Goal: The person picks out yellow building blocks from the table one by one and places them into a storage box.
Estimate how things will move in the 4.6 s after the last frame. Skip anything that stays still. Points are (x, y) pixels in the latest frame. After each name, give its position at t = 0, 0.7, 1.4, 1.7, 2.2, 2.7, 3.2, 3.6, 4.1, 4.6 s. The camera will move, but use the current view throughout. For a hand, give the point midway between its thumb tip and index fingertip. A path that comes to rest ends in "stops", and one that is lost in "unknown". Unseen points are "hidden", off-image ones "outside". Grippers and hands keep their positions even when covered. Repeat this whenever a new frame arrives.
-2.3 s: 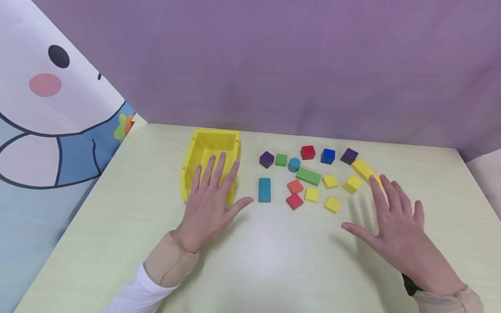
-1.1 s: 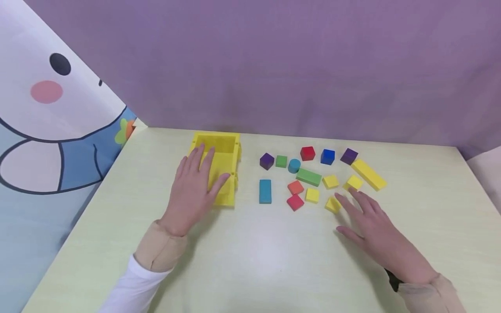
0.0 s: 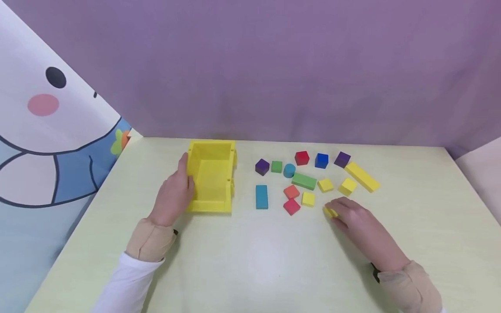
flat yellow square block: (330, 211) (331, 208) (314, 201) (301, 197) (282, 189) (265, 186) (246, 182) (236, 179) (221, 177) (213, 181)
right hand: (328, 216) (327, 212) (308, 205) (295, 201) (276, 194) (260, 190) (240, 186) (230, 184) (215, 182) (211, 186)

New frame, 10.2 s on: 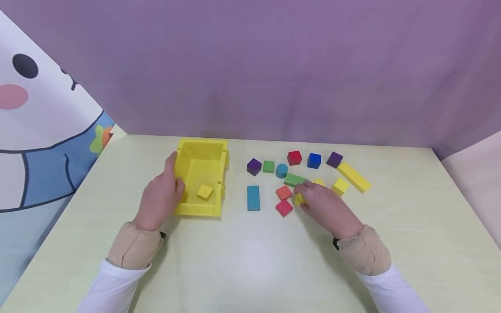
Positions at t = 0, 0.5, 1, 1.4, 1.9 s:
flat yellow square block: (300, 198) (299, 192) (293, 188) (285, 185) (276, 181)
right hand: (296, 201) (295, 197) (289, 194) (280, 193) (272, 188)

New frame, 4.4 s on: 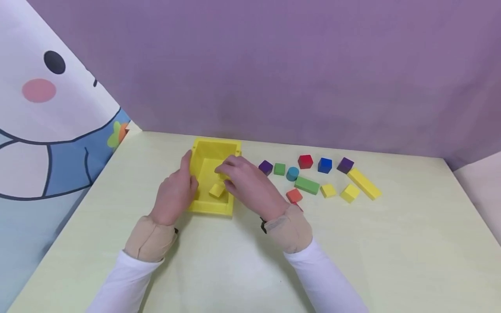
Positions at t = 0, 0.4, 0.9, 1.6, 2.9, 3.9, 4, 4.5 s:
flat yellow square block: (223, 177) (219, 177) hidden hidden hidden (211, 183) stops
right hand: (219, 181) (215, 180) (212, 183) (209, 182) (205, 183) (215, 181) (219, 182) (237, 184)

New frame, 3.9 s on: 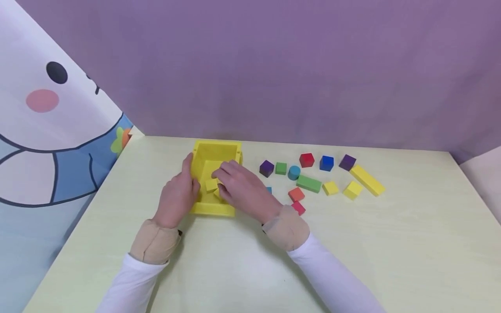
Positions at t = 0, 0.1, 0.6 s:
right hand: (216, 183) (219, 183) (238, 185)

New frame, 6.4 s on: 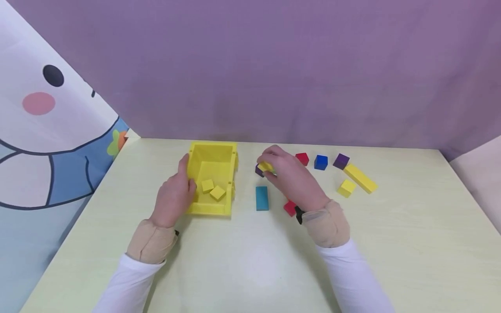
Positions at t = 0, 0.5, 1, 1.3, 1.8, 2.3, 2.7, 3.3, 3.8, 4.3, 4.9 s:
flat yellow square block: (265, 166) (255, 165) (238, 165) (233, 164) (226, 167) (220, 172) (217, 175) (214, 177) hidden hidden hidden
right hand: (257, 173) (247, 171) (232, 170) (227, 170) (219, 172) (215, 176) (213, 177) stops

